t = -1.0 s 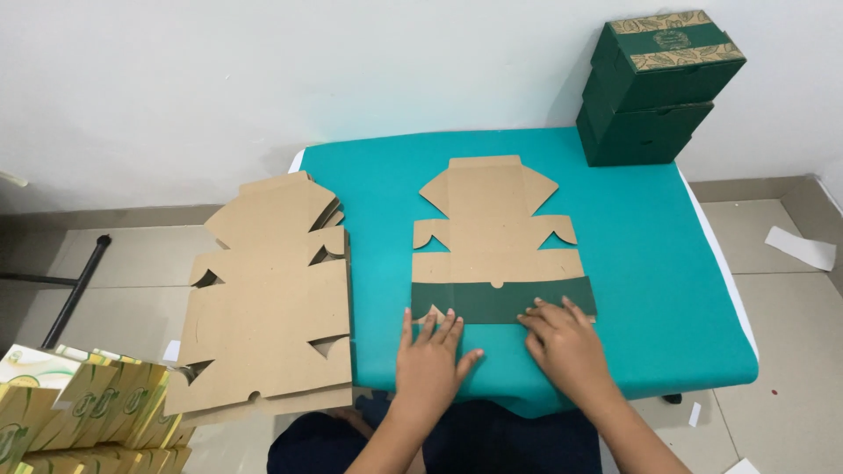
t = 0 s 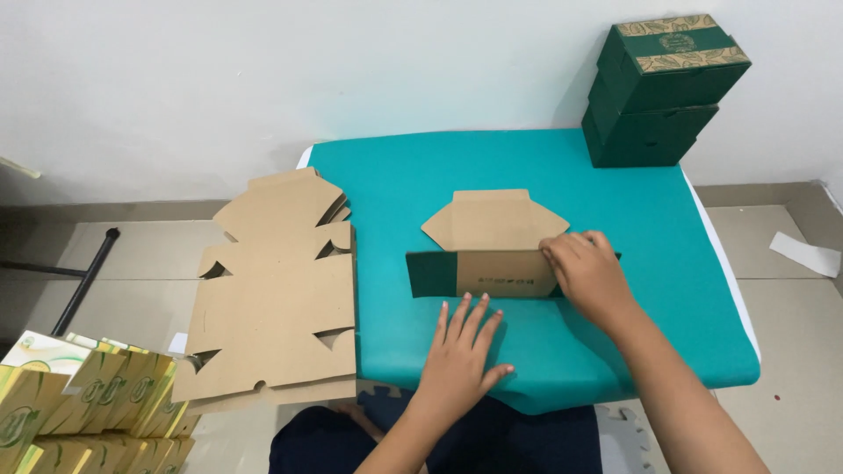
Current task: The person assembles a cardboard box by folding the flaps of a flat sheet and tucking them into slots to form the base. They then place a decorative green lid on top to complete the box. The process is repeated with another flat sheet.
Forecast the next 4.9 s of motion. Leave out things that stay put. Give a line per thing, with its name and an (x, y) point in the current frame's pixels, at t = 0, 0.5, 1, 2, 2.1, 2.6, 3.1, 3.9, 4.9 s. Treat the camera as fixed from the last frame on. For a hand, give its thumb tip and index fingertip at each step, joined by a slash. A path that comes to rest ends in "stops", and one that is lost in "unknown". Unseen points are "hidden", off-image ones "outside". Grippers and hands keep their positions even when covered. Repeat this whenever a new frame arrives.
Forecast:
green and brown cardboard box blank: (498, 261) (499, 251) (500, 252) (499, 245) (503, 249) (511, 261) (504, 247) stops
left hand: (517, 369)/(501, 311) (527, 339)/(490, 293) (521, 345)/(489, 296) (461, 308)/(427, 276) (463, 308)/(425, 272) (522, 352)/(496, 292) (526, 337)/(500, 291) (510, 319)/(496, 294) (485, 324)/(478, 294)
right hand: (544, 256)/(541, 252) (519, 263)/(514, 241) (507, 315)/(498, 295) (551, 287)/(540, 279) (558, 282)/(547, 274) (565, 288)/(563, 281) (542, 294)/(531, 265) (513, 307)/(508, 293) (551, 294)/(548, 287)

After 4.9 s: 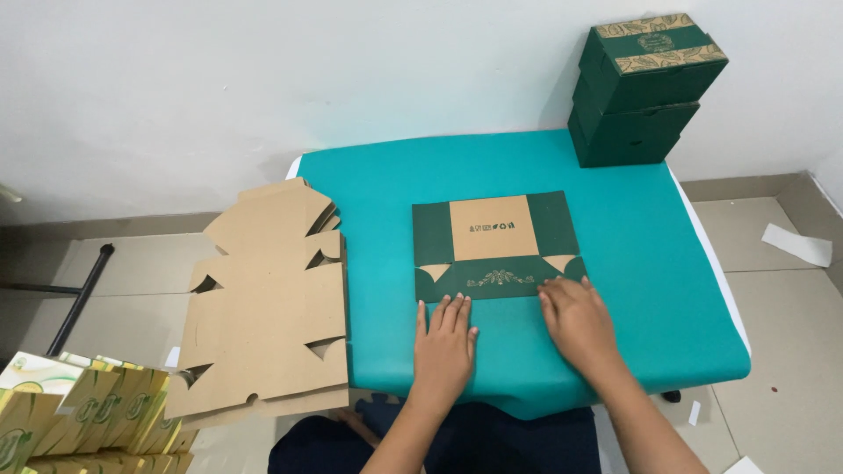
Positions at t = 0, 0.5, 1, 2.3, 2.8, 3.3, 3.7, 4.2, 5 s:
green and brown cardboard box blank: (495, 246) (498, 242) (547, 238) (529, 272) stops
left hand: (477, 328)/(469, 297) (474, 326)/(471, 303) (449, 321)/(452, 297) (403, 324)/(406, 323) (422, 323)/(416, 301) (425, 331)/(416, 301) (427, 330)/(425, 303) (431, 335)/(437, 305) (453, 338)/(447, 304)
right hand: (541, 295)/(539, 288) (557, 228)/(559, 235) (557, 287)/(532, 269) (443, 355)/(443, 325) (441, 357)/(440, 313) (429, 343)/(430, 306) (433, 351)/(436, 309) (466, 349)/(443, 319) (467, 330)/(455, 306)

